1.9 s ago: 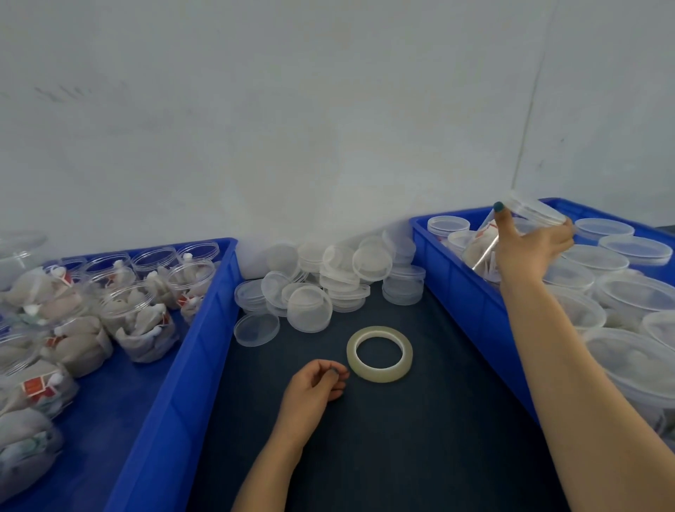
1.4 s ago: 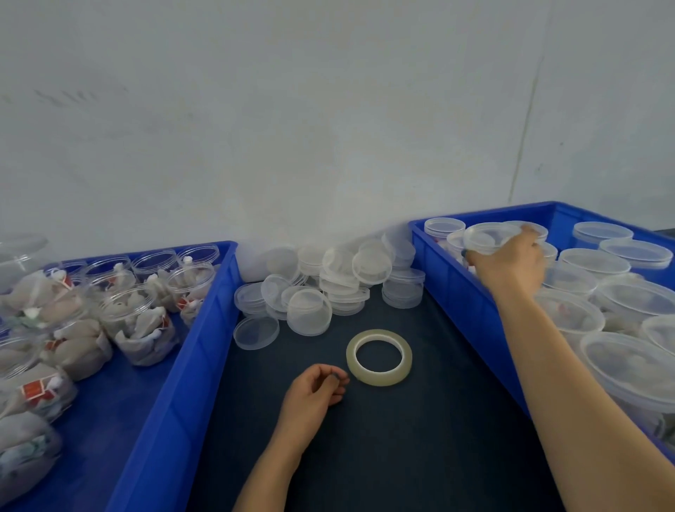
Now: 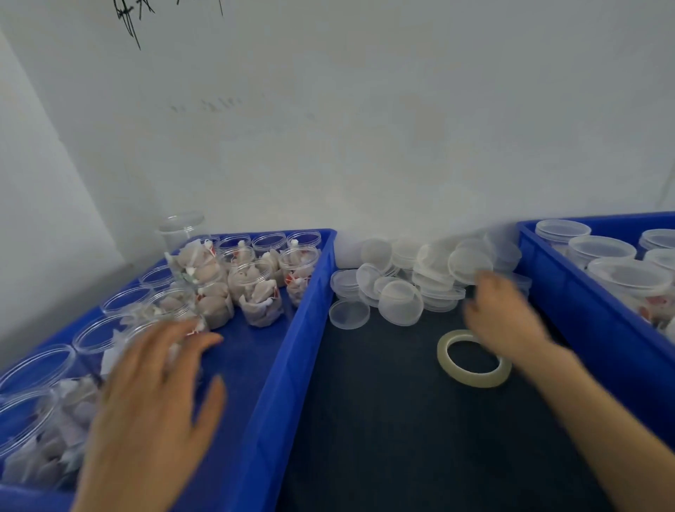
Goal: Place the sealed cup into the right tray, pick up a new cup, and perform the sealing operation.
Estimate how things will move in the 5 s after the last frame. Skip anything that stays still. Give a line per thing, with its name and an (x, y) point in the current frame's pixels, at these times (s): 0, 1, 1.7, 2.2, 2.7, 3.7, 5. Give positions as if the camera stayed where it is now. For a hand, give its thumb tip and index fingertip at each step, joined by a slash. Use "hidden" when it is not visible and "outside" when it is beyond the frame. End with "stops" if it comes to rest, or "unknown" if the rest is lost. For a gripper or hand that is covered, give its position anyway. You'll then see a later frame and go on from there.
clear cup of sachets: (156, 354) (166, 389) (390, 348) (404, 369) (402, 366) (417, 367) (438, 377)
translucent round lid: (401, 303) (401, 303) (401, 303) (401, 303) (394, 293) (433, 287) (439, 342)
left hand: (214, 379)/(209, 343) (169, 382)/(157, 386) (416, 356)/(379, 307) (432, 357)/(390, 305) (429, 359)/(389, 302) (459, 367)/(395, 296) (471, 362)/(431, 319)
right hand: (478, 303)/(483, 290) (159, 425)/(185, 330) (362, 356)/(406, 303) (436, 353)/(420, 320) (385, 324)/(385, 276) (430, 293)/(427, 262) (473, 325)/(427, 327)

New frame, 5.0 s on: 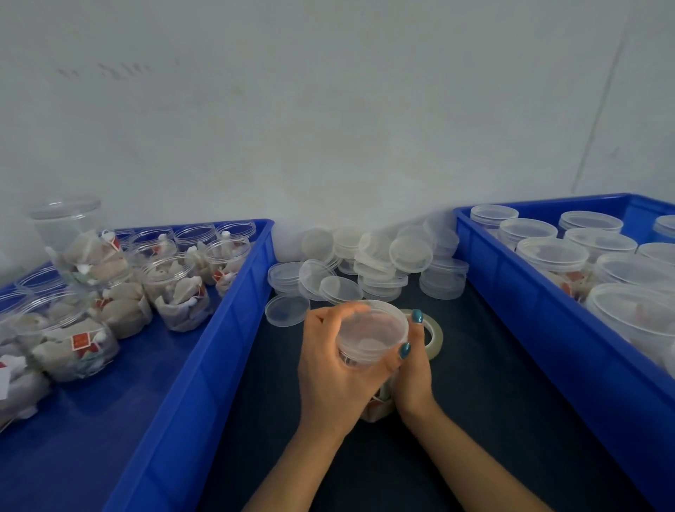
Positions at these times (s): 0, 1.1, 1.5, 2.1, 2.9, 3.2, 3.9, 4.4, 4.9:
clear cup of sachets: (374, 369) (379, 359) (375, 370) (374, 363) (373, 349) (371, 350) stops
translucent round lid: (372, 330) (378, 325) (372, 332) (373, 326) (369, 310) stops
roll of clear tape: (411, 335) (411, 335) (411, 335) (407, 335) (437, 340) (443, 316) (418, 331) (436, 317) (434, 320)
left hand: (407, 349)/(366, 306) (420, 368)/(366, 298) (406, 368)/(366, 305) (402, 360)/(359, 301) (384, 356)/(402, 313) (416, 368)/(387, 297) (388, 342)/(379, 332) (394, 345)/(392, 346) (379, 343)/(370, 342)
right hand: (410, 310)/(363, 316) (405, 318)/(379, 319) (412, 327)/(380, 332) (410, 344)/(409, 325) (424, 332)/(443, 374) (432, 336)/(448, 367) (413, 376)/(413, 365) (426, 357)/(426, 340) (415, 360)/(415, 342)

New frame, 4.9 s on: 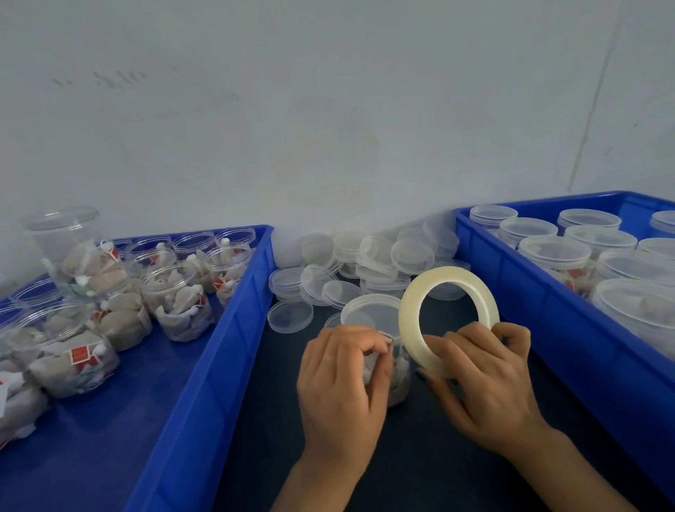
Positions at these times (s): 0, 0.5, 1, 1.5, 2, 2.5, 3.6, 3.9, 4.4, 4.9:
clear cup of sachets: (381, 355) (381, 355) (381, 355) (381, 355) (381, 355) (381, 355) (387, 357) (391, 357) (408, 367) (411, 367)
translucent round lid: (376, 317) (376, 317) (376, 317) (376, 317) (376, 317) (376, 317) (382, 317) (386, 318) (402, 330) (406, 329)
roll of clear tape: (449, 321) (455, 304) (495, 304) (482, 312) (482, 317) (480, 314) (481, 314) (480, 314) (474, 316) (487, 303)
left hand: (390, 346)/(381, 345) (398, 351)/(400, 354) (393, 352)/(392, 353) (365, 360)/(350, 357) (370, 349)/(343, 353) (364, 345)/(336, 349) (439, 336)/(382, 269) (440, 347)/(393, 279) (424, 369)/(427, 298) (423, 371)/(418, 299)
right hand: (426, 362)/(425, 344) (439, 338)/(455, 340) (462, 328)/(490, 342) (462, 332)/(485, 357) (462, 329)/(492, 360) (455, 322)/(485, 353) (450, 317)/(484, 351) (445, 322)/(479, 346) (439, 329)/(476, 347) (461, 331)/(494, 338)

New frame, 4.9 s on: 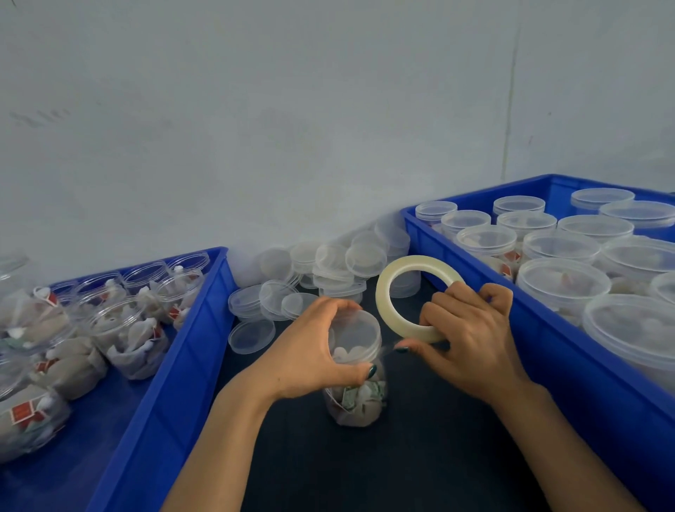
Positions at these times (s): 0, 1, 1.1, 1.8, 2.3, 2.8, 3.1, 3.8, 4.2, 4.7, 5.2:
clear cup of sachets: (354, 372) (341, 378) (337, 380) (343, 389) (340, 381) (345, 386) (340, 387) (342, 392) (340, 393) (337, 396) (333, 395)
translucent round lid: (351, 335) (335, 339) (330, 341) (337, 347) (334, 343) (340, 345) (335, 344) (337, 348) (334, 348) stops
roll of clear tape: (421, 299) (397, 310) (399, 309) (400, 314) (400, 304) (395, 324) (389, 320) (398, 311) (397, 314) (387, 314) (388, 329)
left hand: (369, 373)/(361, 304) (367, 365)/(351, 289) (358, 373)/(346, 288) (383, 365)/(368, 329) (367, 373)/(345, 306) (399, 362)/(369, 319) (373, 365)/(366, 314) (382, 385)/(355, 322) (375, 362)/(341, 328) (370, 378)/(349, 303) (395, 359)/(364, 332)
right hand: (399, 330)/(434, 330) (387, 343)/(407, 344) (387, 341)/(411, 342) (374, 339)/(404, 341) (398, 335)/(406, 338) (385, 340)/(402, 346) (385, 338)/(400, 348) (377, 343)/(396, 344) (377, 343)/(403, 351) (377, 347)/(392, 349) (383, 348)/(389, 351)

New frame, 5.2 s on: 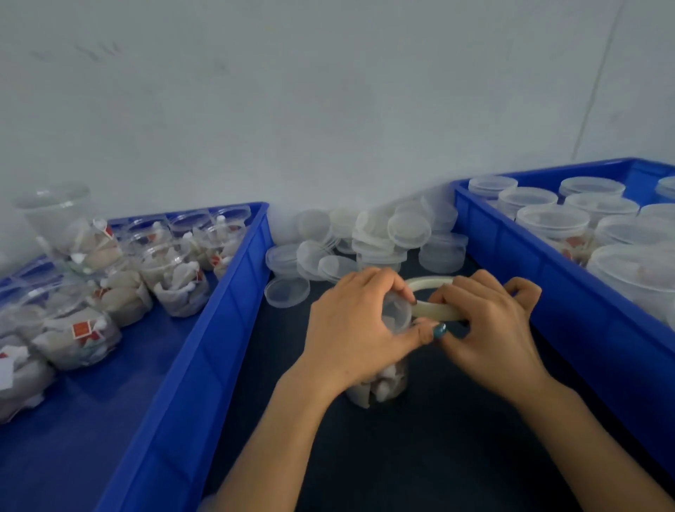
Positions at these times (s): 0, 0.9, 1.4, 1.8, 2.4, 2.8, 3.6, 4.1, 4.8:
clear cup of sachets: (378, 354) (366, 351) (368, 348) (371, 351) (382, 352) (381, 353) (364, 342) (390, 322) (589, 197)
translucent round lid: (380, 311) (368, 314) (368, 307) (371, 310) (384, 313) (381, 311) (363, 315) (395, 287) (642, 155)
roll of clear tape: (439, 298) (440, 274) (432, 267) (428, 268) (421, 275) (427, 320) (428, 329) stops
left hand: (446, 328)/(413, 297) (424, 316)/(404, 288) (422, 303)/(396, 275) (421, 301)/(388, 274) (426, 316)/(404, 286) (435, 315)/(414, 278) (382, 310)/(372, 274) (326, 289)/(357, 282) (333, 299)/(359, 293)
right hand: (432, 316)/(435, 321) (441, 300)/(440, 308) (425, 288)/(426, 294) (418, 282)/(420, 289) (414, 279)/(416, 298) (424, 327)/(416, 331) (369, 350)/(412, 270) (381, 320)/(421, 240) (605, 123)/(624, 165)

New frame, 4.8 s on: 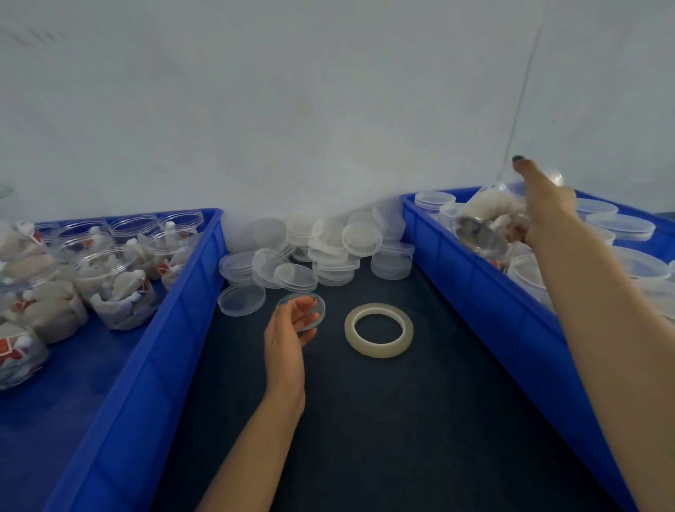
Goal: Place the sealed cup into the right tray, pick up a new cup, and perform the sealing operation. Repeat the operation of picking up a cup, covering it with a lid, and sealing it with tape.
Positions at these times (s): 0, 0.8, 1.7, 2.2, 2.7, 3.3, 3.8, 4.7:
clear cup of sachets: (506, 214) (515, 252) (500, 259) (492, 257) stops
clear cup of sachets with white card: outside outside outside outside outside hidden (62, 314) (313, 341)
translucent round lid: (543, 182) (521, 231) (503, 237) (495, 242) stops
left hand: (289, 306)/(314, 299) (288, 306)/(310, 300) (317, 370)/(320, 343) unknown
right hand: (518, 153)/(534, 188) (467, 234)/(537, 204) (448, 254)/(492, 226) (139, 357)/(135, 298) outside outside (28, 359)/(129, 236) (302, 385)/(316, 308)

